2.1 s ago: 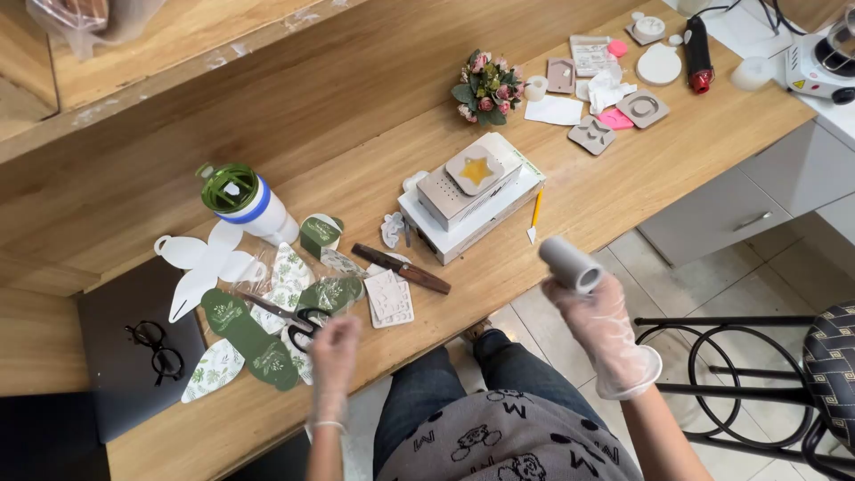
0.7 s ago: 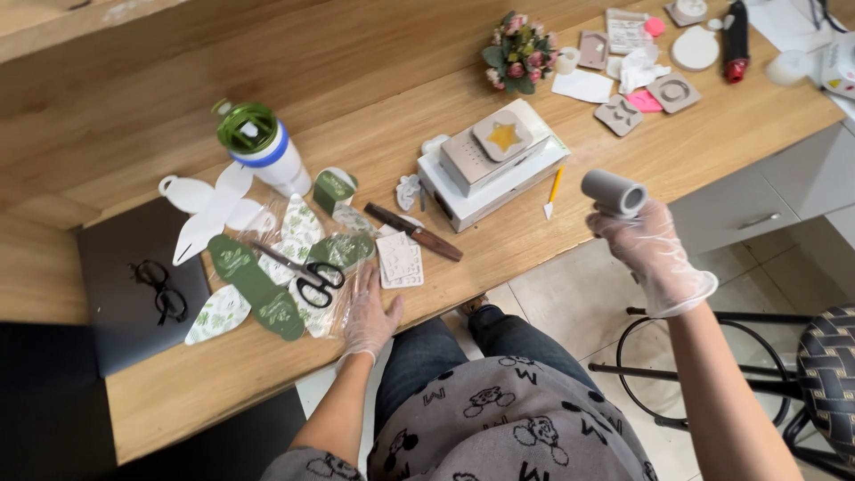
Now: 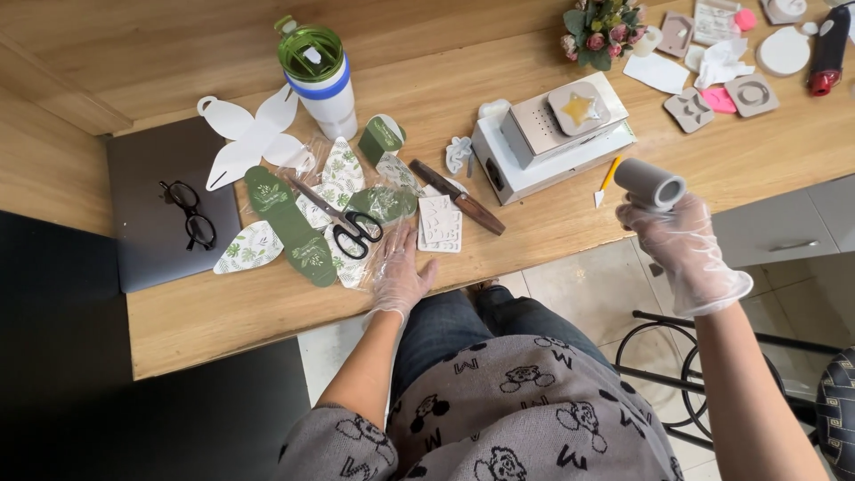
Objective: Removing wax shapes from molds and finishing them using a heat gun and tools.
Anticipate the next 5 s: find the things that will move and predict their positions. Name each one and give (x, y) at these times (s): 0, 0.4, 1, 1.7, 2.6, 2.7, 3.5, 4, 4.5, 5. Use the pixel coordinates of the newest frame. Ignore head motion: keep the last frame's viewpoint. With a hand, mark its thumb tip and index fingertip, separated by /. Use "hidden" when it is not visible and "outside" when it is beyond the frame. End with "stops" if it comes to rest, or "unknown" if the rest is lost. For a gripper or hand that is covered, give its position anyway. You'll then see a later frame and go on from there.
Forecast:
small white-grey handheld fan: (649, 188) (641, 187) (583, 210) (491, 194) (505, 162) (509, 162) (508, 154) (522, 148) (524, 144) (519, 139)
left hand: (435, 260)/(414, 227) (434, 260)/(413, 228) (572, 240)/(535, 200) (466, 140)/(496, 162) (484, 106)/(513, 137) (489, 107)/(516, 137) (495, 106)/(514, 126) (518, 94)/(517, 122) (511, 97)/(520, 129) (501, 100)/(511, 127)
right hand: (621, 218)/(633, 191) (616, 213)/(627, 193) (554, 223)/(573, 193) (645, 202)/(612, 190) (644, 58)/(584, 64) (643, 58)/(583, 64) (639, 52)/(587, 63) (638, 50)/(587, 63) (631, 51)/(582, 58) (625, 48)/(578, 59)

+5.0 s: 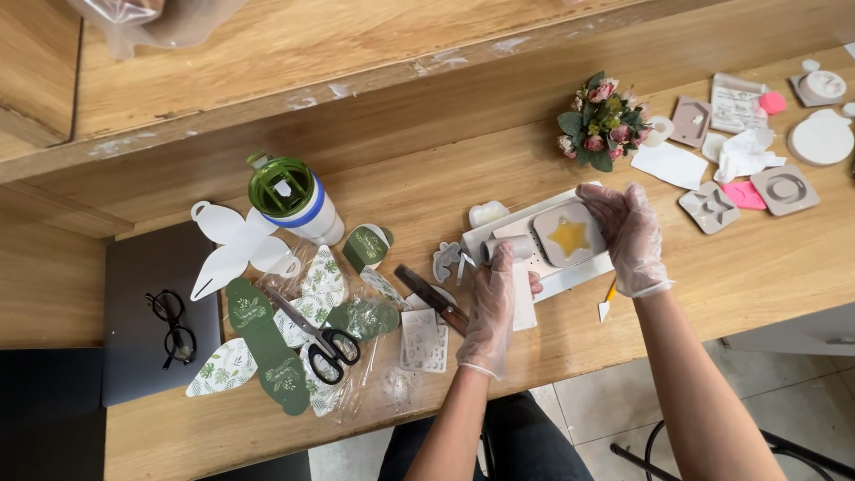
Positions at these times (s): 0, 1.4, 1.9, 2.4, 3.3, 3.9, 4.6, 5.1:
square mold with yellow wax star: (568, 235) (568, 235) (568, 235) (567, 239) (565, 237) (557, 236) (563, 234) (585, 243)
left hand: (501, 239)/(513, 260) (509, 228)/(483, 232) (512, 234)/(492, 233) (510, 231)/(489, 234) (510, 234)/(497, 238) (510, 232)/(494, 234) (509, 233)/(495, 238) (482, 234)/(475, 247)
right hand: (640, 184)/(588, 185) (640, 190)/(585, 191) (635, 190)/(588, 190) (600, 236)/(576, 190) (558, 209)/(544, 194) (530, 222)/(521, 210) (546, 209)/(534, 200) (600, 170)/(594, 160)

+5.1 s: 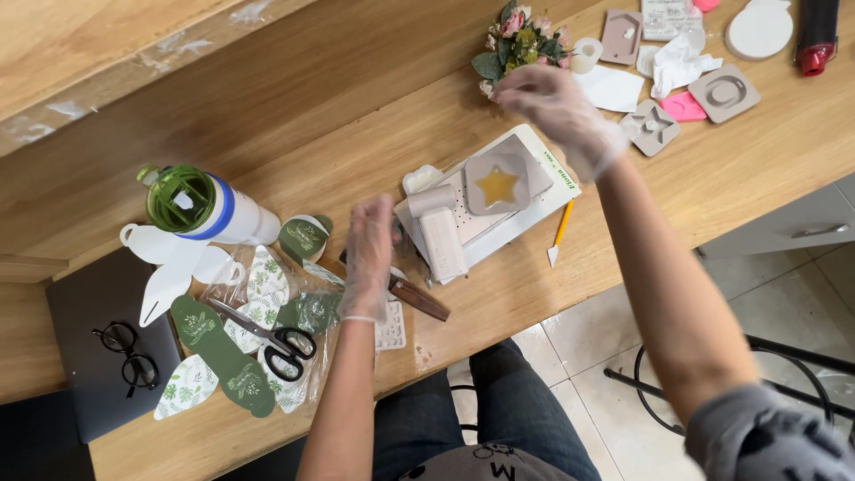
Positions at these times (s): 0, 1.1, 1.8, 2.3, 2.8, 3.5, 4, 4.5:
translucent white candle mold with wick: (422, 179) (422, 179) (422, 179) (422, 179) (426, 173) (315, 173) outside hidden
left hand: (388, 195)/(393, 209) (389, 188)/(389, 188) (417, 173)/(416, 175) (416, 205)/(425, 153) (419, 194)/(447, 168) (382, 203)/(349, 134) (489, 432)/(403, 293) outside/(398, 419)
right hand: (500, 103)/(495, 93) (577, 246)/(578, 237) (576, 265)/(572, 256) (585, 272)/(579, 270) (579, 272)/(572, 273) (587, 254)/(573, 242) (507, 374)/(472, 284) outside/(511, 373)

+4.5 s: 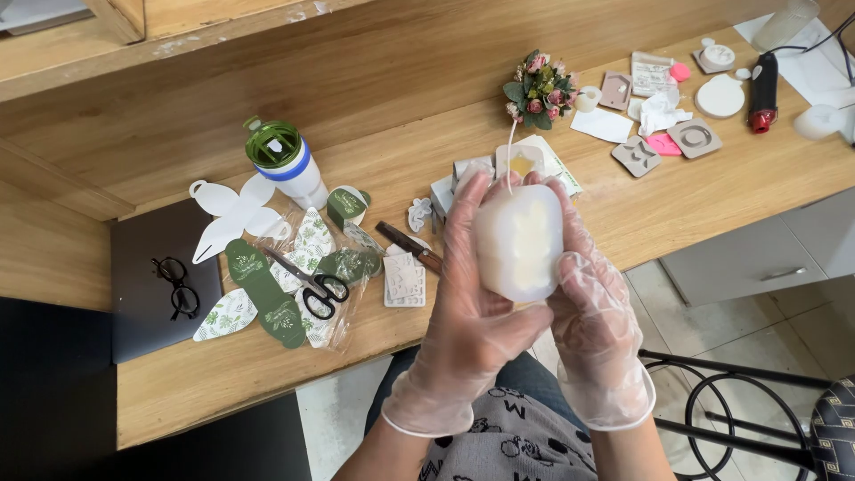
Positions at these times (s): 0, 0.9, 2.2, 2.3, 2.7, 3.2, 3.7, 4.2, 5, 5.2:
translucent white candle mold with wick: (520, 242) (511, 247) (490, 222) (492, 220) (493, 221) (493, 219) (503, 219) (529, 212) (498, 234) (499, 234)
left hand: (560, 312)/(486, 175) (457, 263)/(492, 180) (413, 229)/(457, 188) (406, 225)/(462, 187) (413, 215)/(469, 176) (422, 216)/(471, 177) (452, 231)/(466, 180) (430, 222)/(446, 166) (445, 207)/(499, 184) (443, 207)/(497, 183)
right hand: (564, 271)/(545, 187) (588, 290)/(579, 189) (608, 255)/(548, 194) (614, 253)/(572, 241) (542, 279)/(515, 205) (495, 275)/(489, 208) (556, 217)/(523, 192) (564, 210)/(526, 182) (490, 275)/(488, 218) (490, 281)/(484, 231)

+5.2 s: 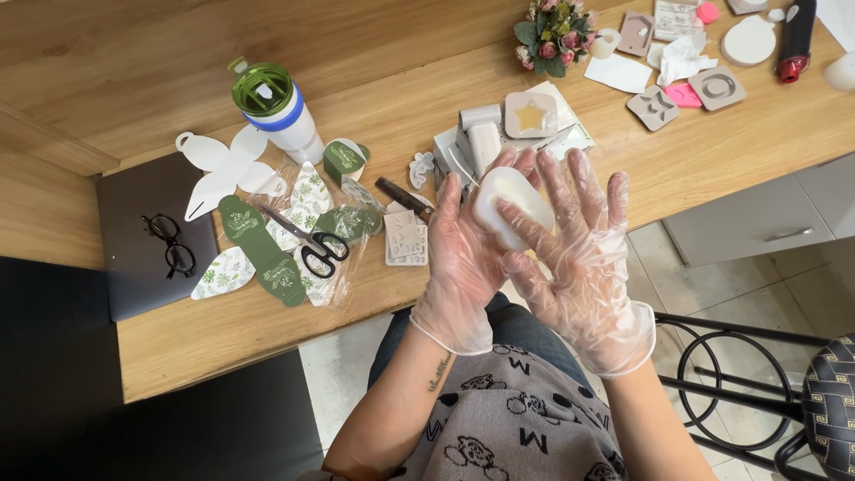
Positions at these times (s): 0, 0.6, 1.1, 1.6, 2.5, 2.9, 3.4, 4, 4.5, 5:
translucent white candle mold with wick: (513, 207) (512, 210) (504, 210) (501, 209) (511, 214) (511, 210) (508, 212) (512, 215) (507, 218) (476, 218)
left hand: (449, 175)/(509, 149) (454, 179)/(513, 154) (447, 178)/(504, 150) (447, 179)/(503, 152) (448, 178)/(504, 145) (450, 176)/(505, 140) (451, 176)/(505, 146) (458, 178)/(511, 150) (457, 181)/(512, 161) (430, 178)/(471, 169)
right hand: (500, 259)/(495, 202) (509, 251)/(507, 182) (506, 275)/(519, 200) (499, 287)/(514, 207) (563, 259)/(548, 199) (526, 275)/(511, 212) (523, 269)/(513, 198) (527, 253)/(513, 185) (523, 288)/(529, 206) (554, 270)/(556, 193)

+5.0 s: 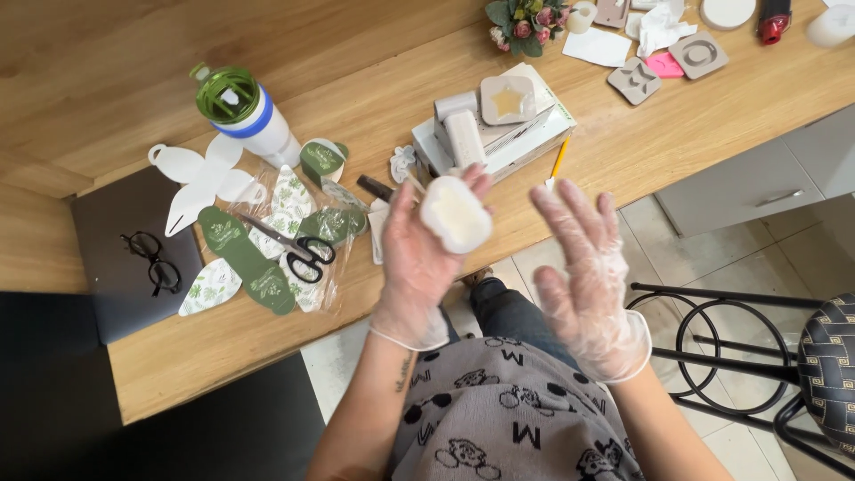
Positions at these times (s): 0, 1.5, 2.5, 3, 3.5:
translucent white candle mold with wick: (456, 214) (401, 119) stops
left hand: (405, 175)/(447, 161) (384, 70)/(382, 80) (354, 243)/(377, 239) (359, 246)/(378, 243) (377, 245)/(391, 241)
right hand: (535, 269)/(533, 186) (576, 209)/(587, 177) (622, 124)/(582, 133) (705, 37)/(679, 20) (608, 103)/(570, 128)

